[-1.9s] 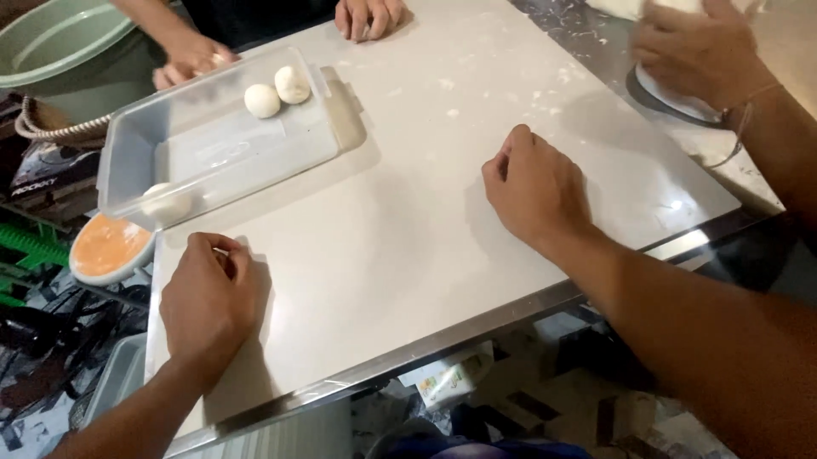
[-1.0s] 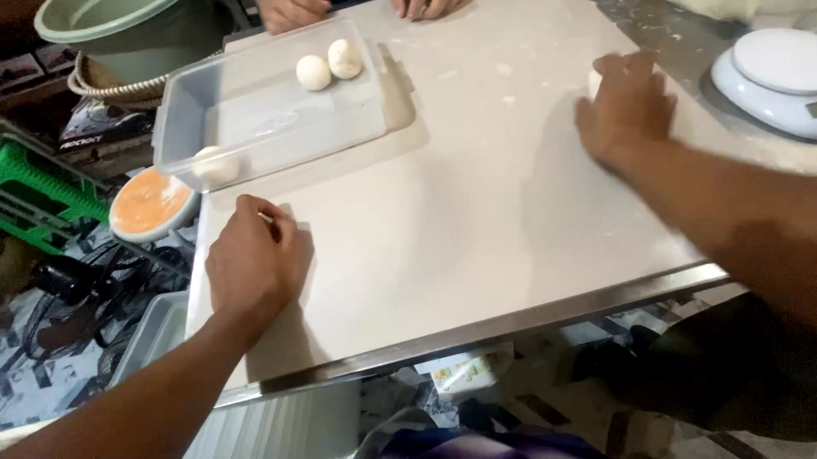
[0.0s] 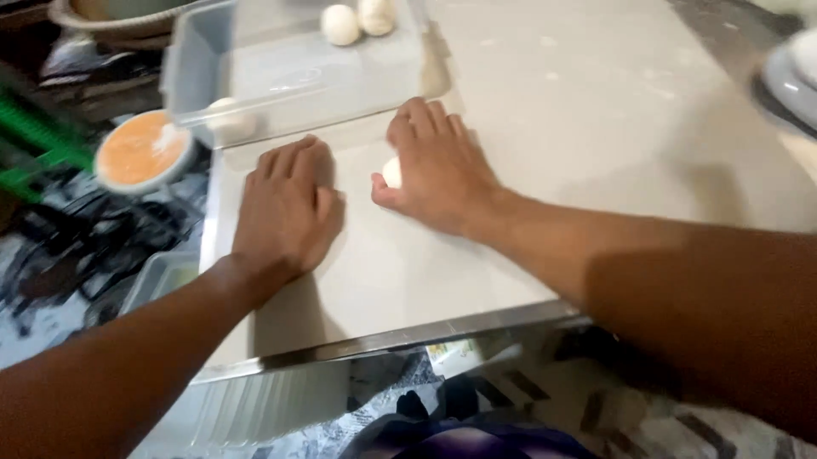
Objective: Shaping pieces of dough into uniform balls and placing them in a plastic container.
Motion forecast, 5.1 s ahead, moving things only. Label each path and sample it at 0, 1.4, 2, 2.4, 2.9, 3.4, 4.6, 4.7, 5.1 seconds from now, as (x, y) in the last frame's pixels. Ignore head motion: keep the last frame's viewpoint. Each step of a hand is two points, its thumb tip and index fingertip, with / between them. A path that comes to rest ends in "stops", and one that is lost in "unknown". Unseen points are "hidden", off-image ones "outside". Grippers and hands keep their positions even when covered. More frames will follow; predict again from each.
white dough piece: (394, 173) hidden (514, 231) (495, 215) (473, 197) (451, 179) (416, 168) (412, 168) (404, 161)
left hand: (328, 190)/(313, 146) (324, 190)/(314, 151) (321, 210)/(310, 179) (317, 188)/(308, 156) (314, 187)/(306, 152) (319, 186)/(311, 153) (443, 203)/(398, 146) (436, 195)/(399, 149) (398, 154)/(410, 151)
right hand: (381, 179)/(402, 133) (389, 273)/(402, 228) (496, 254)/(509, 196) (375, 213)/(361, 166) (416, 261)/(403, 213) (430, 212)/(462, 166) (439, 166)/(476, 133) (459, 139)/(487, 133) (483, 126)/(512, 112)

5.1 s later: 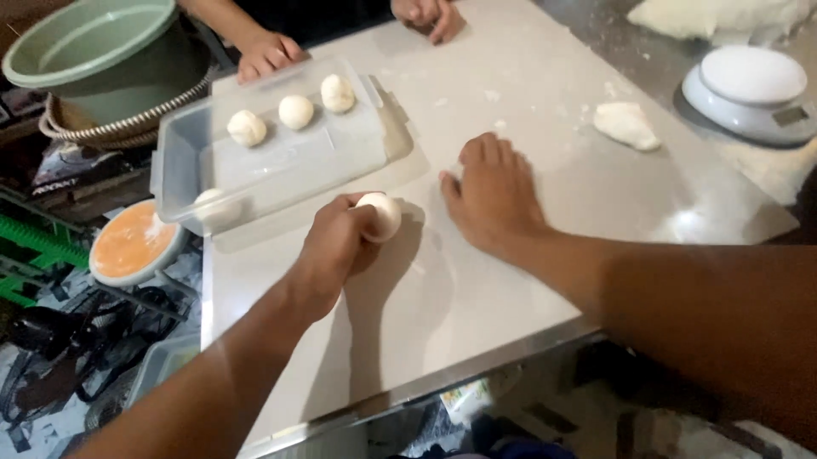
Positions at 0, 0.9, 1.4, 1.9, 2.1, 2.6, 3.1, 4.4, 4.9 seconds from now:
white dough piece: (378, 217) (339, 120) (353, 124) (369, 129) (375, 131) stops
white dough piece: (625, 125) (625, 125) (625, 125) (625, 125) (594, 106) (422, 180) (359, 184) (448, 205) (343, 256)
left hand: (372, 210)/(383, 206) (364, 93)/(359, 110) (399, 123)/(377, 140) (399, 145)/(402, 132) (411, 212)/(411, 207) (384, 208)/(363, 201) (408, 231)/(367, 167) (448, 219)/(455, 197) (355, 289)/(359, 268)
right hand: (444, 176)/(468, 160) (418, 198)/(432, 186) (430, 204)/(429, 183) (555, 155)/(569, 111) (604, 142)/(606, 95) (432, 138)/(441, 175) (402, 185)/(391, 215) (468, 190)/(483, 196) (470, 189)/(487, 202)

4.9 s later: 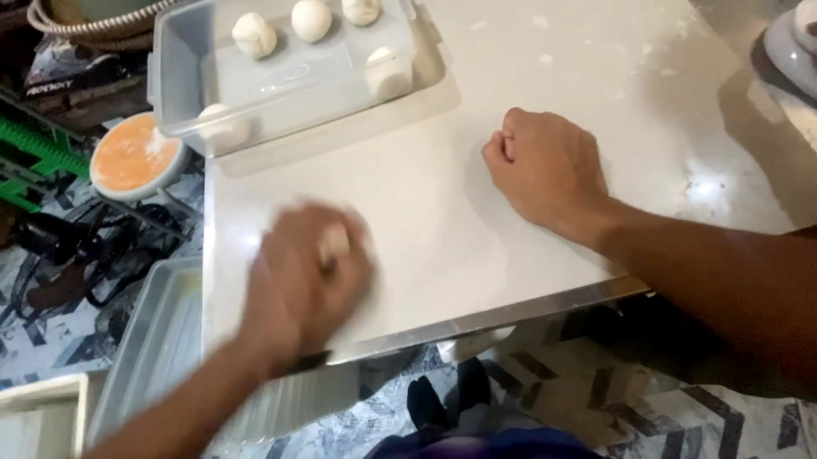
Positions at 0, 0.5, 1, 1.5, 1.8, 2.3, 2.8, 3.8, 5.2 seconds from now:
white dough piece: (333, 244) (440, 185) (426, 170) (412, 156) (309, 202) (346, 203) (384, 205) (367, 183) (263, 116)
left hand: (355, 265)/(359, 241) (458, 191)/(442, 171) (393, 261)/(394, 245) (418, 171)/(413, 151) (336, 216)/(326, 198) (473, 166)/(465, 140) (414, 200)/(420, 184) (364, 158)/(334, 117) (281, 198)/(262, 165)
right hand: (495, 142)/(515, 159) (491, 148)/(512, 158) (510, 145)/(530, 162) (507, 143)/(528, 155) (501, 136)/(524, 153) (485, 136)/(501, 136) (489, 128)/(510, 144) (471, 125)/(495, 147) (249, 103)/(273, 97)

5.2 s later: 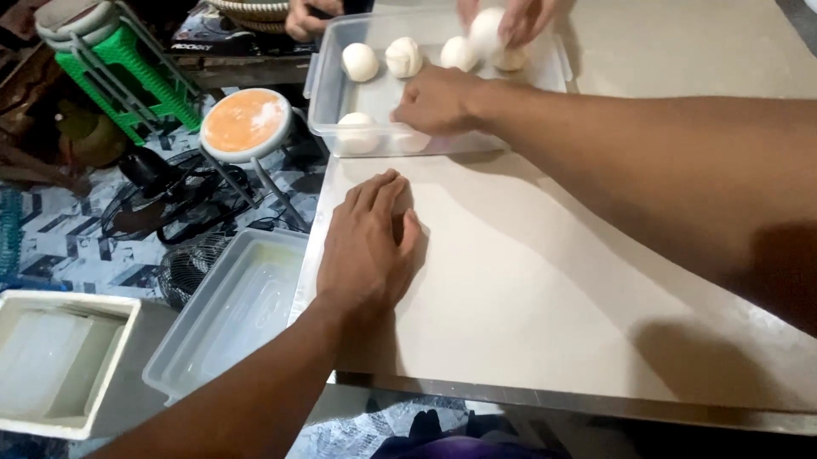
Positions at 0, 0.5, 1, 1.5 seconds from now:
white dough piece: (408, 135) (430, 137) stops
white dough piece: outside outside outside (626, 257)
left hand: (410, 219)/(399, 182) (417, 214)/(404, 182) (417, 217)/(406, 183) (427, 215)/(414, 197)
right hand: (395, 119)/(412, 117) (580, 188)/(588, 166) outside (594, 230)/(602, 238)

